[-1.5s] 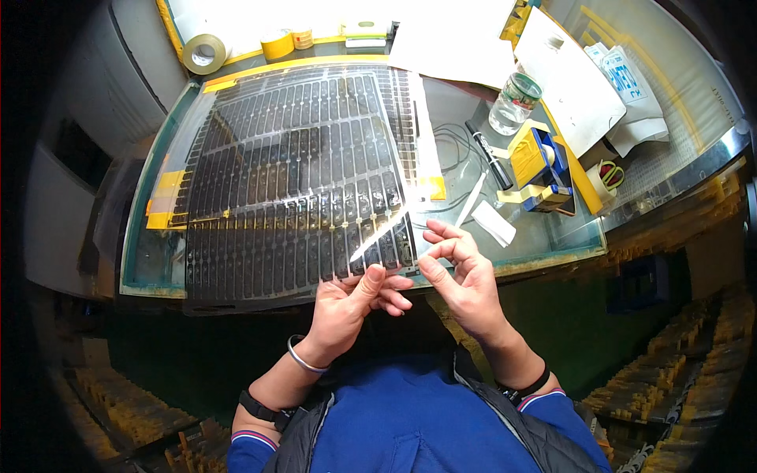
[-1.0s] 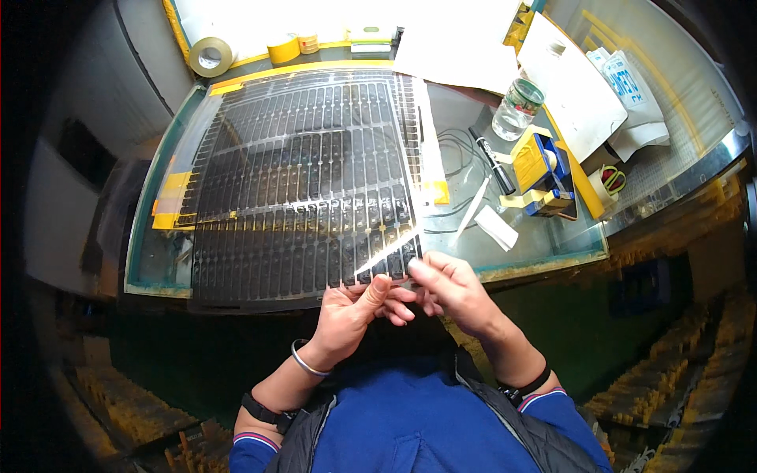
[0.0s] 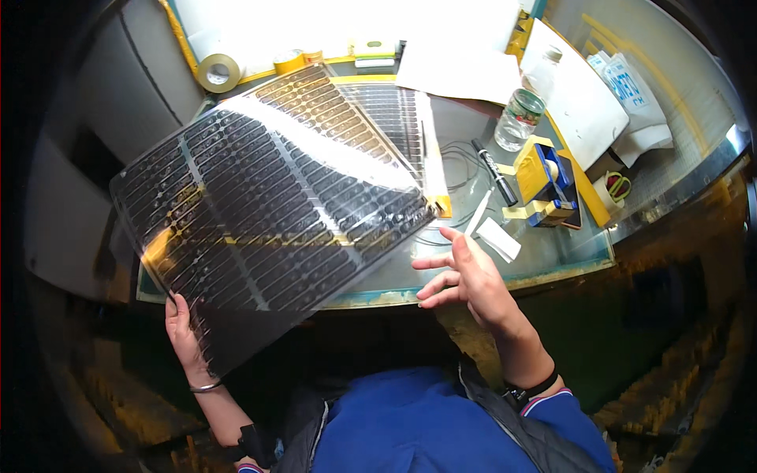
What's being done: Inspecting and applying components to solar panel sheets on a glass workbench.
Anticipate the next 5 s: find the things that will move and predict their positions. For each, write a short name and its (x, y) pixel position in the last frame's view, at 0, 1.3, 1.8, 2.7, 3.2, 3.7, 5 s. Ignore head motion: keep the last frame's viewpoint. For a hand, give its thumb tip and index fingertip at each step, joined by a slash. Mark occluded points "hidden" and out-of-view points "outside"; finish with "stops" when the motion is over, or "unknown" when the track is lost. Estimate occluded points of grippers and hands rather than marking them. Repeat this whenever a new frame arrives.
transparent film sheet with black pattern: (266, 207) (318, 212) (318, 212) (318, 212) (312, 222) (304, 214) (300, 202)
folded white wipe: (498, 239) (494, 237) (438, 325) (500, 230) stops
left hand: (178, 296)/(184, 279) (381, 317)/(371, 316) (436, 341)/(432, 314) (414, 311)/(416, 277) (382, 328)/(386, 323) (402, 310)/(401, 304) (394, 298)/(398, 296)
right hand: (461, 234)/(438, 232) (486, 280)/(499, 249) (448, 331)/(450, 322) (496, 258)/(506, 244) (425, 306)/(407, 319) (417, 295)/(404, 303) (411, 288)/(404, 304)

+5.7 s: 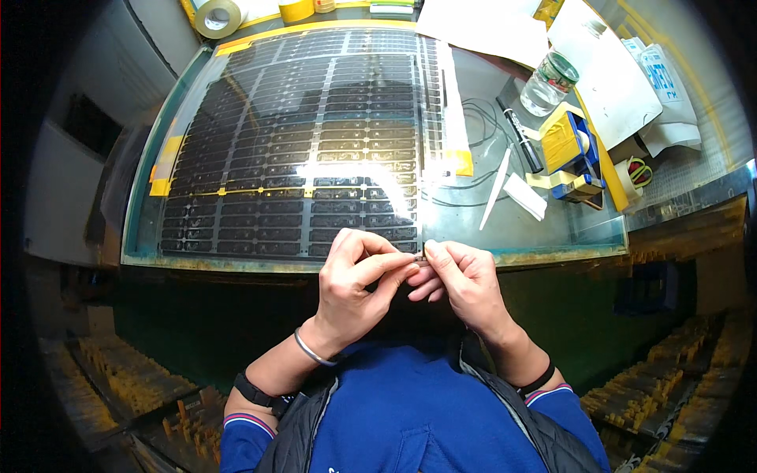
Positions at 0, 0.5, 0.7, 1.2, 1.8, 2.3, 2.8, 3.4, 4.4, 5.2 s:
transparent film sheet with black pattern: (302, 151) (303, 150) (303, 151) (309, 147) (305, 147) (303, 144) (315, 128) hidden (299, 138) hidden
strip of clear tape: hidden hidden hidden hidden hidden hidden (584, 167) (588, 174) (434, 200) hidden
left hand: (405, 266)/(408, 255) (397, 271)/(409, 261) (394, 272)/(412, 260) (411, 296)/(412, 288) (386, 242)/(403, 242) (377, 223)/(397, 224) (362, 207)/(380, 210) unknown
right hand: (431, 244)/(413, 264) (435, 242)/(416, 263) (434, 244)/(416, 264) (442, 230)/(426, 258) (435, 247)/(431, 259) (570, 200)/(554, 193) (593, 173)/(592, 176) (594, 186)/(601, 180) (434, 218)/(436, 214) unknown

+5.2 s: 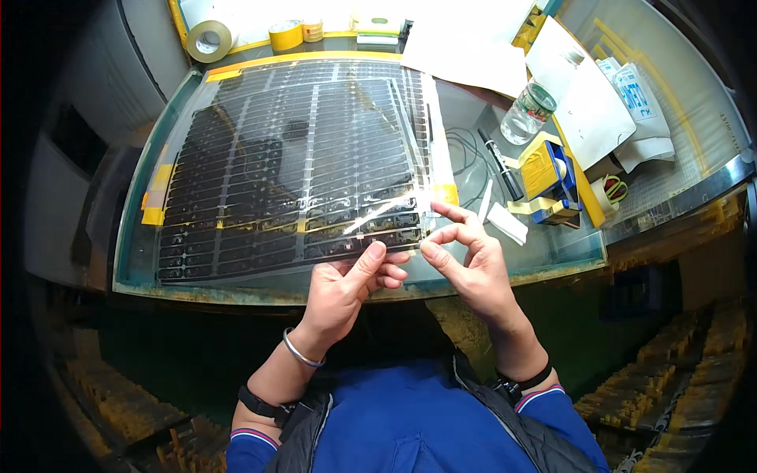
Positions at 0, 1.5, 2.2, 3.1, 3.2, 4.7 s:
transparent film sheet with black pattern: hidden (300, 185) (335, 199) (315, 165) (319, 165) (316, 159)

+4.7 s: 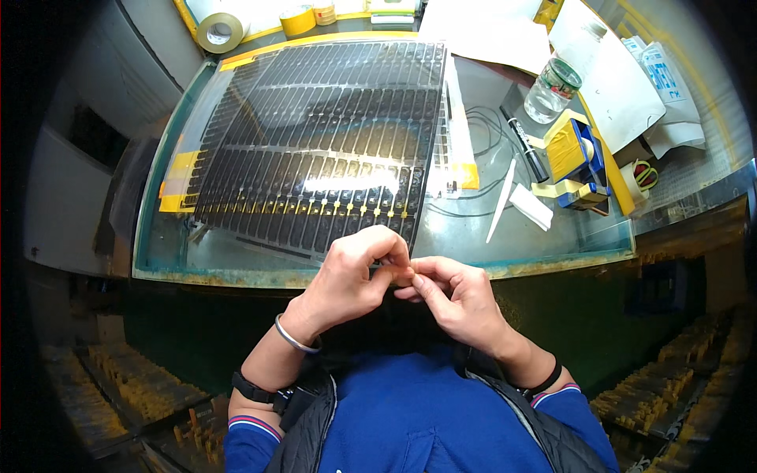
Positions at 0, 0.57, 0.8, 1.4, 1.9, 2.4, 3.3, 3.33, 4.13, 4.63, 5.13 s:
transparent film sheet with black pattern: (325, 140) (316, 148) (316, 149) (318, 161) stops
small tape scrap: hidden hidden hidden (408, 294) (419, 300) (430, 262) (426, 271) (426, 271) (604, 265) (594, 271) hidden
left hand: (397, 269)/(398, 261) (400, 265)/(409, 244) (403, 271)/(406, 263) (395, 300)/(406, 302) (404, 310)/(417, 308) (419, 270)/(422, 258) (417, 270)/(426, 265) (417, 270)/(427, 265) (370, 251)/(378, 248) (372, 251)/(377, 248) (433, 298)/(439, 298)
right hand: (414, 278)/(401, 266) (418, 272)/(403, 261) (417, 273)/(402, 261) (435, 278)/(440, 256) (429, 300)/(430, 279) (435, 268)/(460, 250) (428, 274)/(454, 258) (428, 274)/(455, 258) (606, 269)/(619, 274) (592, 274)/(600, 276) (492, 294)/(497, 283)

